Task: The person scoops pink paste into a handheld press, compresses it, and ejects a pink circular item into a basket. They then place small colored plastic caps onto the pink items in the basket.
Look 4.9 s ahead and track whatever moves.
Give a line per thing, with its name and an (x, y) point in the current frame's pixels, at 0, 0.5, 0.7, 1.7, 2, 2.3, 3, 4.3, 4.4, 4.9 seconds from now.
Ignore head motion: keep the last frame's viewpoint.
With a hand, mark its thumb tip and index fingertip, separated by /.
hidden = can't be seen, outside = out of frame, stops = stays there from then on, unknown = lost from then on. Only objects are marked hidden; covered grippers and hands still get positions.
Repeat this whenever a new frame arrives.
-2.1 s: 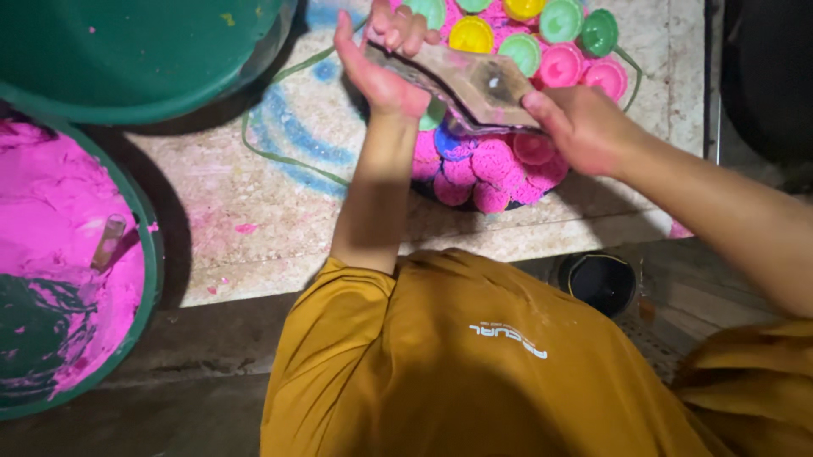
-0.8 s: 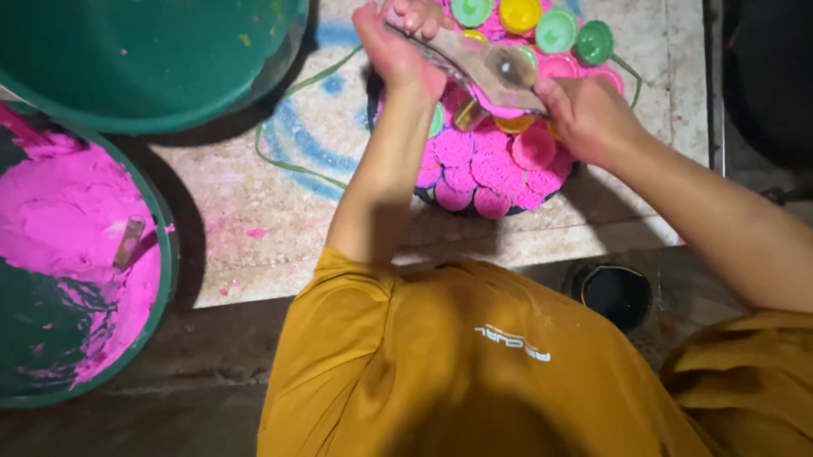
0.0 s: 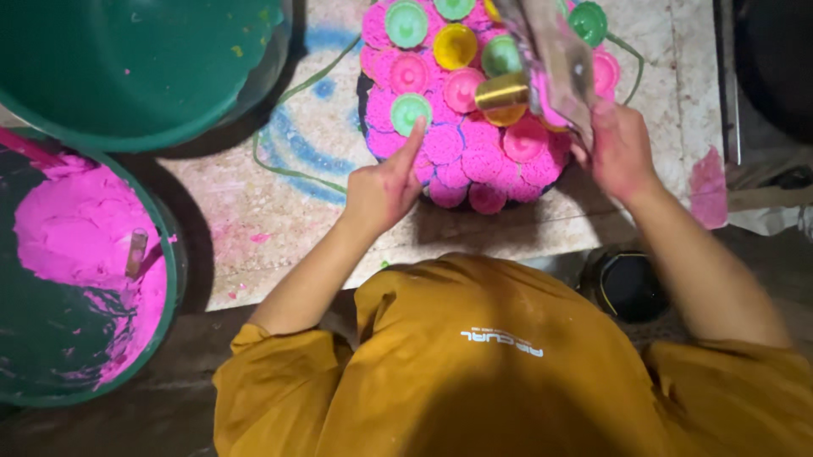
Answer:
wooden hand press with brass cylinder: (544, 86) (593, 132) (602, 139) (603, 148) (608, 148) (613, 148) (550, 161) outside outside outside
wooden-handled paste spatula: (137, 255) (137, 255) (137, 255) (137, 255) (137, 255) (137, 255) (137, 255) (137, 255) (123, 257) (52, 266)
left hand: (417, 172)/(419, 121) (430, 165)/(423, 155) (431, 160)/(429, 154) (423, 162)/(432, 147) (428, 171)/(431, 160) (427, 163)/(429, 157) (455, 210)/(457, 152) outside outside outside
right hand: (605, 103)/(577, 136) (644, 176)/(587, 177) (649, 185)/(593, 182) (647, 193)/(590, 194) (648, 192)/(589, 197) (650, 195)/(591, 203) (586, 221)/(569, 211) outside outside outside

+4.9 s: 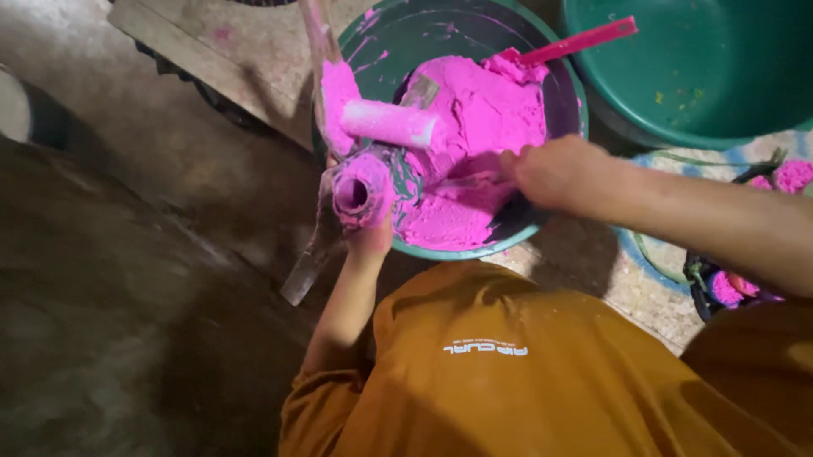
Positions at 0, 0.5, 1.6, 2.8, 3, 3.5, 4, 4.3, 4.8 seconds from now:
wooden hand press with brass cylinder: (356, 171) (357, 184) (461, 156) (454, 146) (452, 171) (453, 167) (450, 159) (436, 158) (453, 171)
wooden-handled paste spatula: (495, 175) (516, 194) (559, 138) (495, 157) (502, 200) (494, 198) (497, 172) (517, 192) (472, 200)
left hand: (384, 181)/(375, 168) (390, 182)/(379, 170) (471, 174)/(451, 94) (465, 154)/(469, 120) (471, 165)/(476, 143) (462, 171)/(462, 123) (464, 161)/(471, 122) (429, 149)/(445, 121) (443, 154)/(462, 135)
right hand: (519, 178)/(516, 162) (574, 208)/(534, 175) (617, 157)/(593, 134) (543, 176)/(533, 156) (551, 219)/(542, 191) (543, 206)/(529, 176) (549, 191)/(546, 163) (592, 215)/(552, 170) (513, 208)/(520, 184)

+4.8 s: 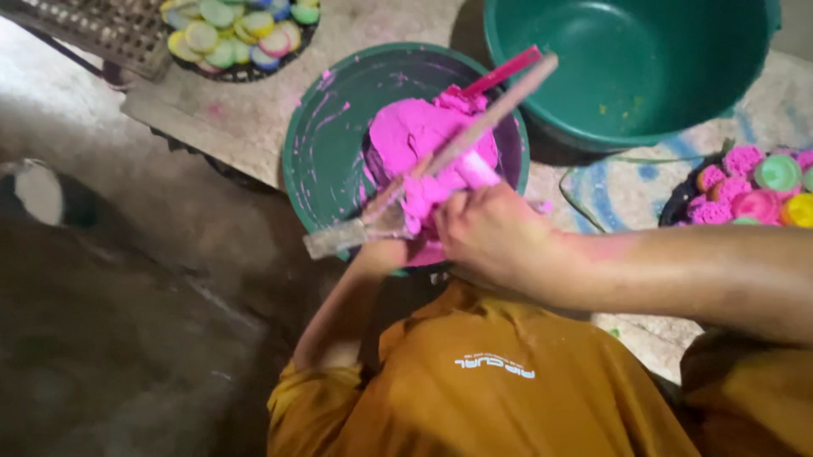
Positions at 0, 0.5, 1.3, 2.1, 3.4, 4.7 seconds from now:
wooden hand press with brass cylinder: (417, 197) (406, 178) (347, 137) (364, 139) (641, 259) outside
wooden-handled paste spatula: (434, 221) (424, 208) (459, 196) (470, 194) (435, 126) (435, 126)
left hand: (404, 182)/(420, 162) (416, 179)/(397, 125) (380, 134)/(315, 84) (382, 146)/(354, 98) (578, 297)/(597, 247) outside
right hand: (470, 223)/(472, 200) (469, 214)/(476, 198) (477, 207)/(460, 180) (481, 202)/(467, 173) outside outside

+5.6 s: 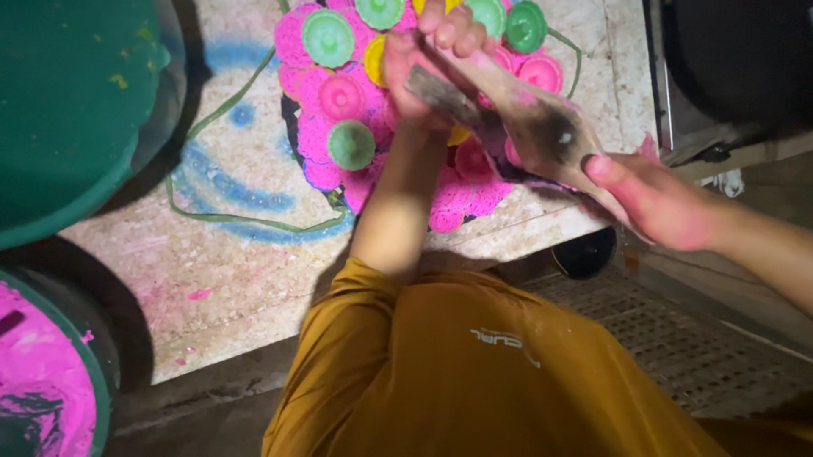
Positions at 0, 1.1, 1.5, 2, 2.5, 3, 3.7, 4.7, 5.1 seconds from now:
wooden hand press with brass cylinder: (523, 133) (520, 121) (535, 116) (588, 107) (586, 114) (553, 122) (492, 114) (488, 100) (503, 91)
left hand: (399, 40)/(423, 33) outside/(444, 14) outside (459, 177)/(471, 120) (440, 124)/(442, 117) (436, 112)/(450, 66) outside/(400, 20) outside outside
right hand: (593, 159)/(575, 201) (592, 153)/(581, 200) (611, 154)/(577, 187) (648, 158)/(587, 169) (657, 170)/(580, 178) (628, 166)/(553, 178) (546, 121)/(544, 172) (540, 108)/(540, 147) (548, 98)/(547, 129)

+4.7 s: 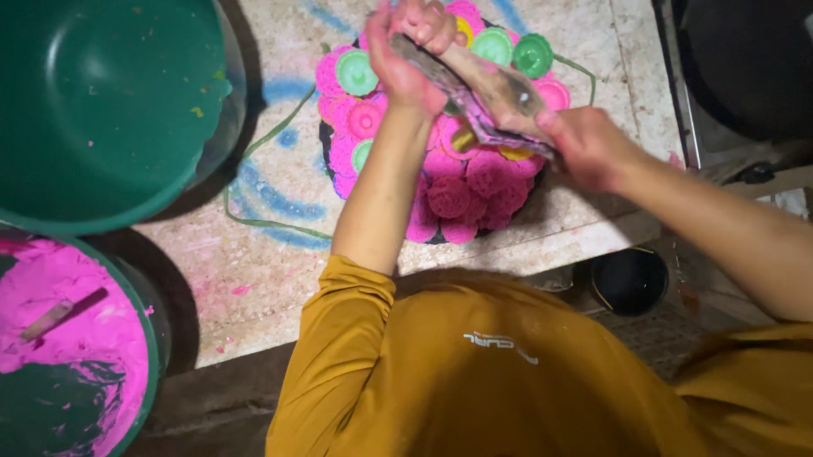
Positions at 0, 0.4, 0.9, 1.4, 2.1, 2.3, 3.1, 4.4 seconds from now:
wooden hand press with brass cylinder: (493, 108) (507, 99) (516, 100) (598, 108) (653, 170) (652, 170) (619, 182) outside
left hand: (384, 3)/(412, 27) outside/(419, 22) (443, 73)/(459, 83) (440, 164)/(435, 151) (468, 135)/(471, 137) (448, 125)/(445, 121) (459, 174)/(473, 134) outside/(233, 456)
right hand: (544, 112)/(553, 151) (552, 103)/(559, 133) (567, 122)/(548, 143) (641, 160)/(584, 152) (685, 222)/(624, 199) (680, 222)/(620, 202) (650, 230)/(591, 216) outside

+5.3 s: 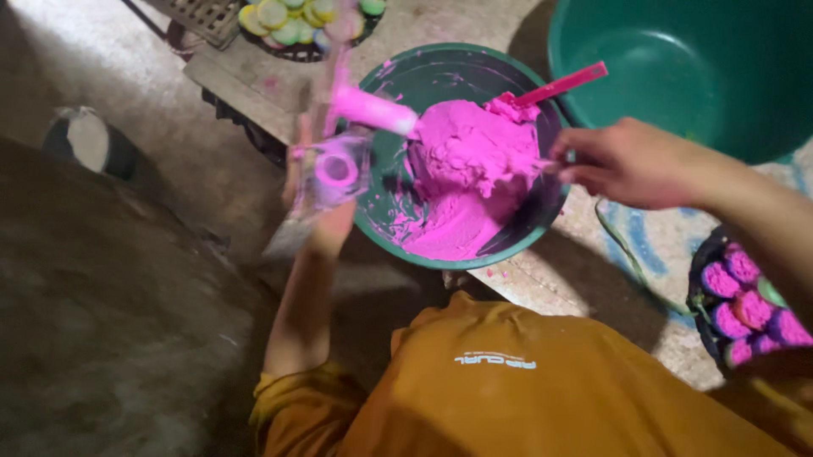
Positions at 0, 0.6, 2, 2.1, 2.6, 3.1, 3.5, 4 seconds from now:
wooden hand press with brass cylinder: (333, 159) (427, 196) (445, 215) (434, 205) (419, 194) (508, 192) (673, 271) outside
wooden-handled paste spatula: (546, 165) (488, 204) (474, 224) (485, 219) (486, 210) (563, 216) (647, 221) (805, 232)
left hand: (308, 152)/(319, 116) (448, 211)/(443, 170) (462, 209)/(458, 172) (451, 214)/(450, 184) (408, 183)/(405, 166) (475, 243)/(480, 227) (612, 262)/(620, 245) outside
right hand: (567, 181)/(558, 167) (539, 235)/(528, 207) (510, 239)/(490, 212) (541, 241)/(514, 206) (528, 227)/(527, 204) (615, 176)/(597, 72) outside outside

